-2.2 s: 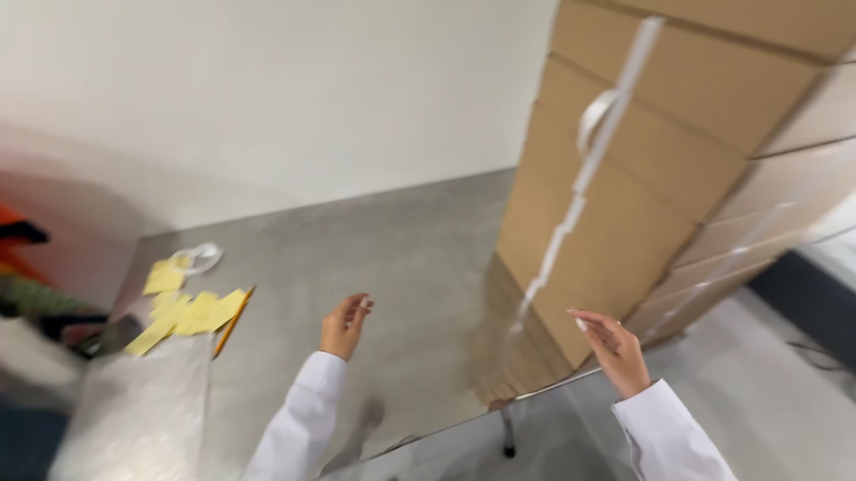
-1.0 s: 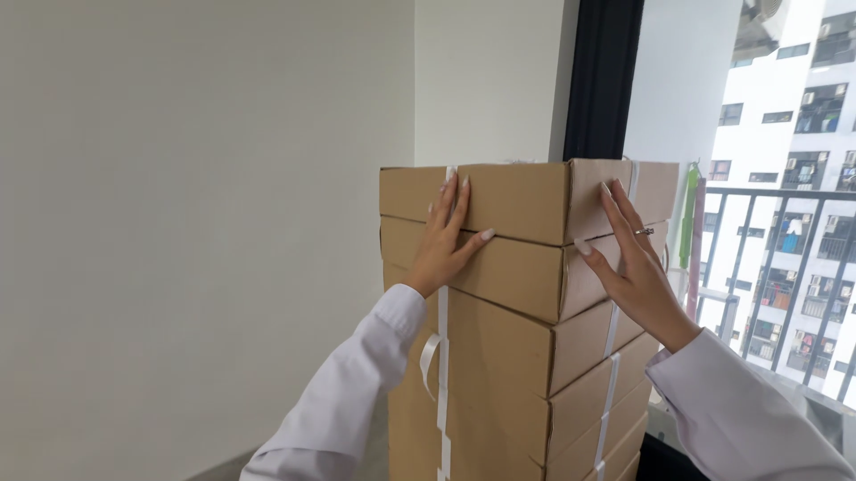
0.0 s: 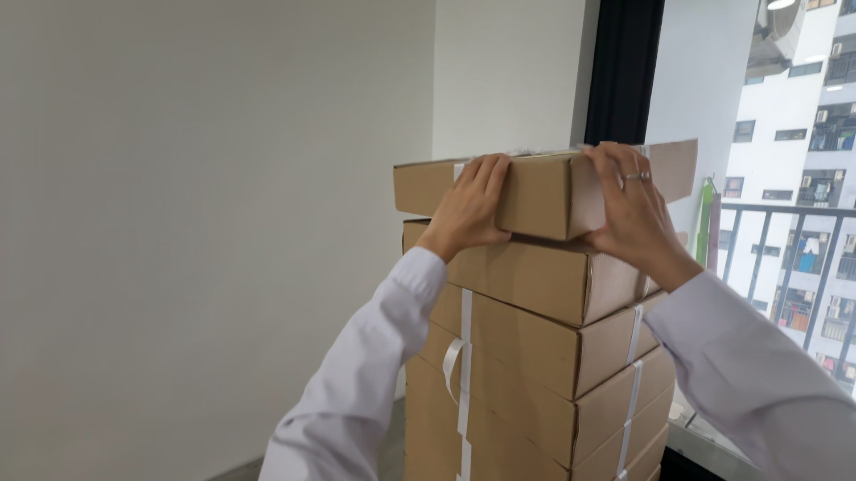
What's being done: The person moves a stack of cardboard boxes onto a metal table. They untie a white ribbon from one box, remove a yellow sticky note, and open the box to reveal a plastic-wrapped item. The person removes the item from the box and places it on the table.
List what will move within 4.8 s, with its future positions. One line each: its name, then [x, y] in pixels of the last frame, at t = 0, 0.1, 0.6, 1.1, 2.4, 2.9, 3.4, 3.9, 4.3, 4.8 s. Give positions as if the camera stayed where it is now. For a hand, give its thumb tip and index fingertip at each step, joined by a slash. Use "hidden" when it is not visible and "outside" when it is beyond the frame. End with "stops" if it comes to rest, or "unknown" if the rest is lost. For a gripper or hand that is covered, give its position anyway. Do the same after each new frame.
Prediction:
flat brown cardboard box: [546, 188] [540, 156] [383, 251] [223, 417] outside outside outside outside stops
yellow handwritten sticky note: hidden [539, 136] [394, 265] [252, 444] outside outside outside outside outside outside
long white ribbon: [524, 154] [518, 127] [366, 224] [197, 401] outside outside outside stops
left hand: [503, 235]/[509, 159] [492, 234]/[498, 158] [340, 372]/[353, 351] outside outside outside outside outside outside outside
right hand: [580, 234]/[585, 149] [592, 223]/[581, 156] [451, 398]/[462, 369] outside outside outside outside outside outside outside

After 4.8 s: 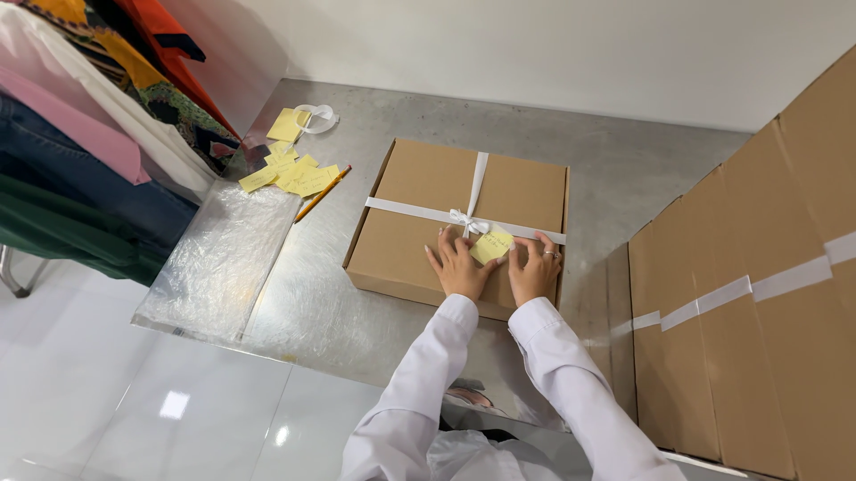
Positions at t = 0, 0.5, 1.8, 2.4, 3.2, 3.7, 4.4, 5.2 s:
yellow handwritten sticky note: [491, 244] [492, 248] [361, 233] [299, 210] [318, 182] stops
left hand: [502, 261]/[470, 248] [503, 269]/[474, 247] [361, 247]/[362, 249] [289, 220]/[293, 223] [325, 190]/[329, 190] [439, 228]/[438, 226] [440, 237]/[438, 235] [445, 241]/[442, 240]
right hand: [513, 248]/[515, 241] [503, 256]/[508, 242] [399, 229]/[402, 205] [356, 220]/[353, 213] [360, 215]/[354, 208] [475, 234]/[485, 225] [472, 243]/[483, 233] [476, 236]/[477, 231]

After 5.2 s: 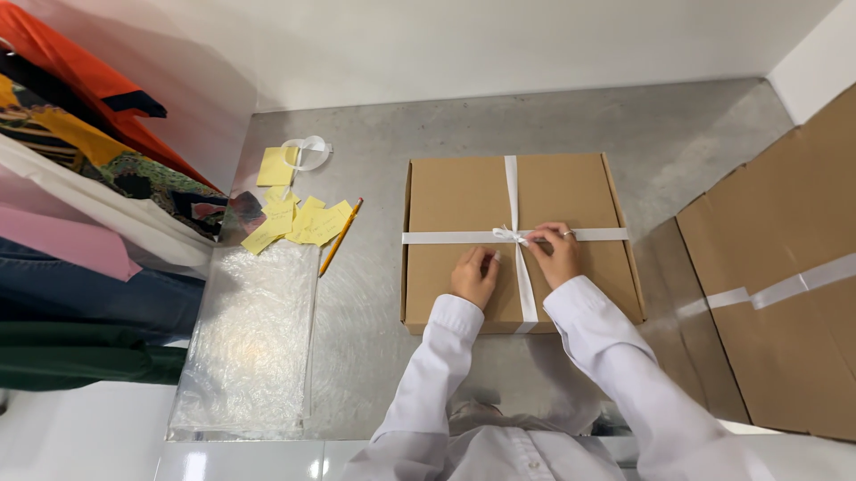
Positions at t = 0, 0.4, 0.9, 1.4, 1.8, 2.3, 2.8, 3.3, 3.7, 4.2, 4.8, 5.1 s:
long white ribbon: [515, 237] [526, 232] [521, 234] [521, 234] [525, 232] [516, 247] [514, 235] [518, 241] [492, 238] [493, 233] [497, 235] [505, 236]
left hand: [498, 257]/[494, 256] [498, 257]/[495, 257] [505, 252]/[501, 250] [502, 253]/[498, 252] [502, 254]/[498, 253] [506, 256]/[502, 253] [531, 271]/[505, 269] [507, 266]/[494, 256] [464, 241]/[467, 239] [387, 271]/[391, 284] [464, 228]/[459, 218] [426, 220]/[425, 229]
right hand: [528, 243]/[529, 238] [536, 242]/[538, 240] [526, 247]/[537, 236] [529, 247]/[538, 243] [532, 246]/[534, 247] [512, 259]/[513, 254] [533, 235]/[539, 227] [545, 191]/[525, 197] [572, 197]/[560, 187] [538, 230]/[537, 215] [521, 230]/[525, 232] [578, 234]/[586, 235]

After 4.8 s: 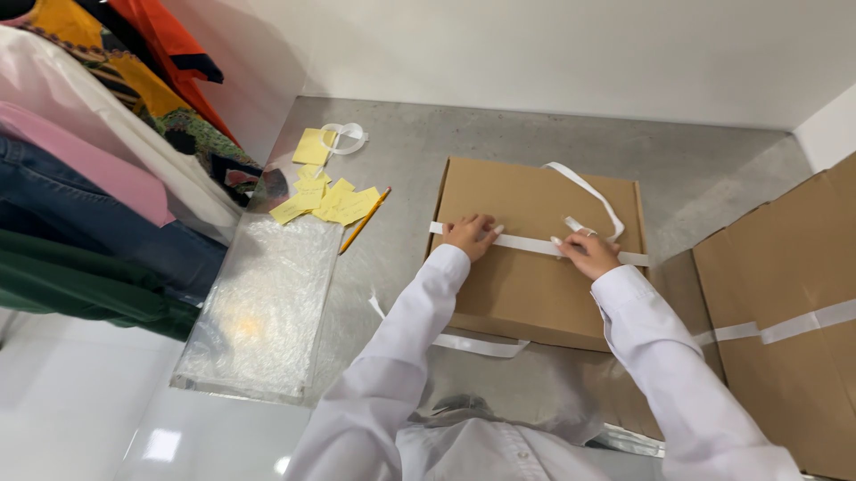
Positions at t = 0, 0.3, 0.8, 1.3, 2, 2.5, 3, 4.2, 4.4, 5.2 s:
flat brown cardboard box: [538, 249] [538, 249] [538, 249] [538, 249] [538, 249] [538, 249] [538, 249] [538, 249] [538, 249] [528, 202]
long white ribbon: [528, 244] [536, 247] [529, 192] [525, 273] [511, 335] [495, 326] [499, 325] [517, 317] [530, 324] [503, 322]
left hand: [499, 231]/[493, 222] [460, 219]/[457, 228] [451, 171]/[433, 187] [438, 250]/[423, 266] [454, 314]/[447, 317] [442, 298]/[436, 304] [435, 297]/[436, 307] [498, 292]/[483, 296] [524, 289]/[491, 290] [510, 293]/[505, 288]
right hand: [555, 242]/[557, 246] [611, 255]/[618, 258] [613, 194]/[615, 198] [624, 264]/[633, 279] [588, 315]/[592, 318] [562, 311]/[568, 315] [569, 306]/[578, 318] [538, 307]/[541, 305] [532, 294]/[534, 292] [546, 292]/[544, 289]

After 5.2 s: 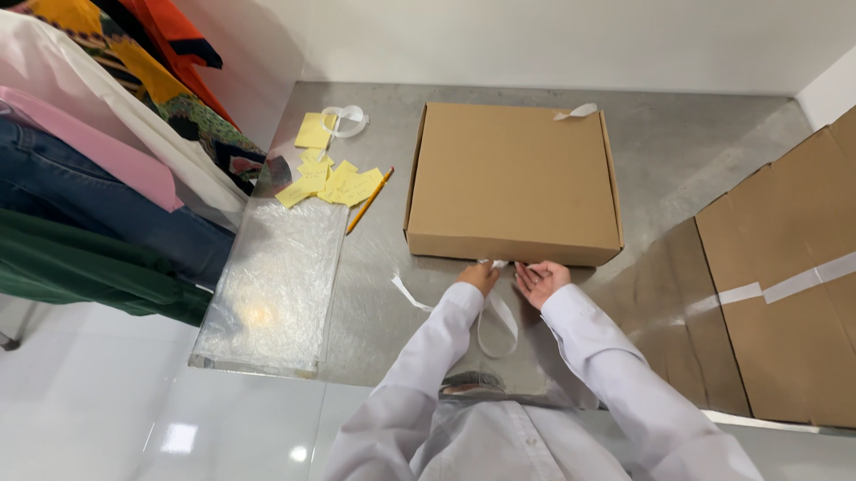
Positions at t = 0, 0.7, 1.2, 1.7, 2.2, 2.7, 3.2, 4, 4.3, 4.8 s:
flat brown cardboard box: [514, 180] [519, 157] [516, 161] [517, 166] [521, 167] [519, 166] [526, 168] stops
long white ribbon: [494, 297] [472, 301] [510, 266] [513, 282] [476, 290] [499, 272] [457, 274] [464, 265] [443, 253] [414, 251]
left hand: [499, 269]/[495, 265] [490, 299]/[476, 302] [522, 269]/[500, 252] [514, 295]/[512, 288] [498, 284]/[498, 292] [507, 294]/[491, 273] [468, 281]/[467, 267] [450, 225]/[451, 228] [440, 226]/[436, 229] [432, 242]/[431, 244]
right hand: [533, 266]/[532, 263] [544, 249]/[540, 225] [537, 260]/[533, 232] [541, 269]/[536, 242] [541, 271]/[538, 244] [536, 268]/[535, 244] [530, 259]/[535, 257] [486, 274]/[481, 236] [478, 276]/[470, 263] [430, 226]/[421, 211]

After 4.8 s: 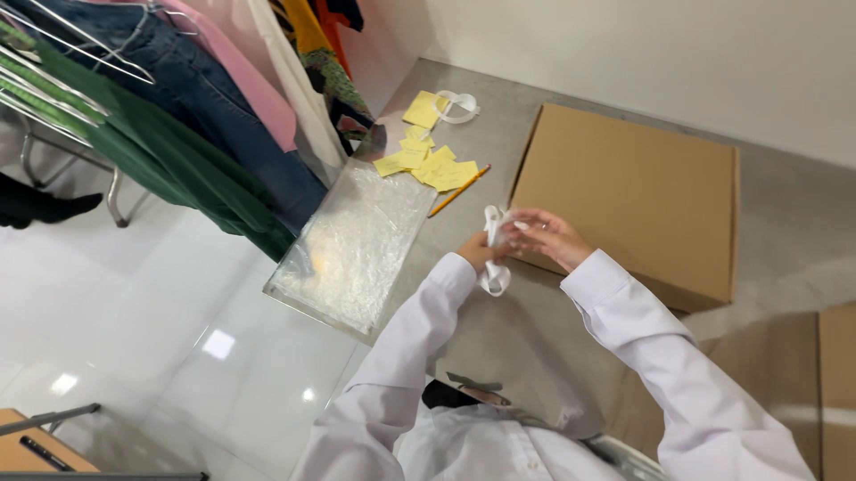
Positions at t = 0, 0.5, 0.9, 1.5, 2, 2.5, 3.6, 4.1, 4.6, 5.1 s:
long white ribbon: [495, 249] [456, 147] [463, 54] [463, 73] stops
yellow sticky note pad: [424, 108] [424, 108] [424, 108] [424, 108] [437, 113] [442, 106] [396, 129] [406, 141] [402, 136] [396, 140]
left hand: [513, 245]/[511, 247] [465, 139]/[468, 145] [471, 57]/[455, 54] [434, 85]/[428, 86] [436, 128]/[411, 117] [450, 135]/[425, 100] [389, 122]/[373, 121] [399, 151]/[389, 143] [390, 142]/[381, 149] [387, 150]/[375, 153]
right hand: [520, 230]/[513, 213] [530, 158]/[528, 152] [538, 145]/[534, 139] [540, 150]/[536, 143] stops

